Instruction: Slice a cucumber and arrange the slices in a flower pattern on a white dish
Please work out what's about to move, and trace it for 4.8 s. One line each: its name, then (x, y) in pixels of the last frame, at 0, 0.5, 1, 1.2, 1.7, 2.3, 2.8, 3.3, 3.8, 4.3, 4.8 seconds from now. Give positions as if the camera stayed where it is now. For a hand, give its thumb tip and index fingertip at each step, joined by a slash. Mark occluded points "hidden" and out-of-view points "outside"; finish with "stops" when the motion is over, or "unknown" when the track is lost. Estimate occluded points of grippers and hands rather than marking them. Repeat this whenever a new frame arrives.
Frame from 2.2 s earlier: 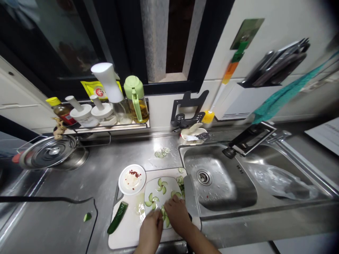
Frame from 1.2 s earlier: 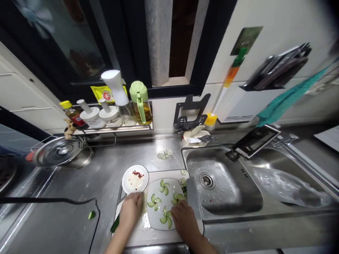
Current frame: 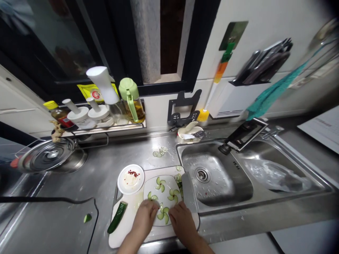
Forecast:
white square dish with cucumber flowers: (162, 199) (162, 199) (162, 199) (162, 199) (162, 199) (162, 200) (162, 199) (162, 199) (158, 194) stops
left hand: (154, 207)/(157, 211) (159, 211)/(162, 216) (159, 212)/(162, 217) (159, 211)/(163, 217) (159, 213)/(162, 216) (147, 210)/(146, 208) (150, 210)/(148, 207) (151, 208)/(148, 205) (144, 204)/(143, 199) (141, 203)/(141, 198) (140, 206)/(141, 199)
right hand: (171, 213)/(170, 216) (168, 214)/(165, 215) (167, 214)/(165, 216) (168, 214)/(165, 216) (169, 213)/(166, 215) (184, 208)/(180, 201) (183, 202)/(179, 196) (182, 199)/(178, 198) (177, 198)/(177, 190) (172, 204)/(178, 185) (172, 209)/(173, 187)

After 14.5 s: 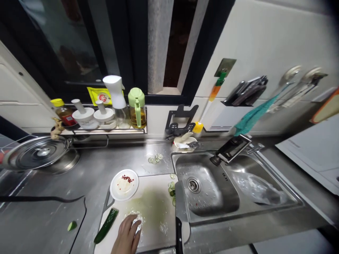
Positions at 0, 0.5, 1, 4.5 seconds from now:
empty white square dish: hidden (195, 192) (155, 160) (154, 162)
dark green cucumber half: (106, 225) (106, 225) (106, 225) (151, 214)
cleaver with black handle: (181, 207) (181, 207) (181, 207) (163, 203)
left hand: (138, 231)/(140, 222) (138, 230)/(140, 221) (137, 226)/(140, 220) (150, 218)/(153, 208)

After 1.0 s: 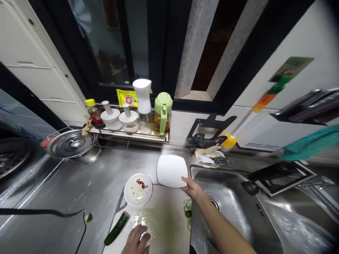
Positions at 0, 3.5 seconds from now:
dark green cucumber half: (117, 228) (162, 234)
cleaver with black handle: (197, 224) (176, 232)
left hand: (145, 242)/(149, 235) (161, 239)/(164, 228)
right hand: (180, 177)/(181, 172) outside/(179, 251)

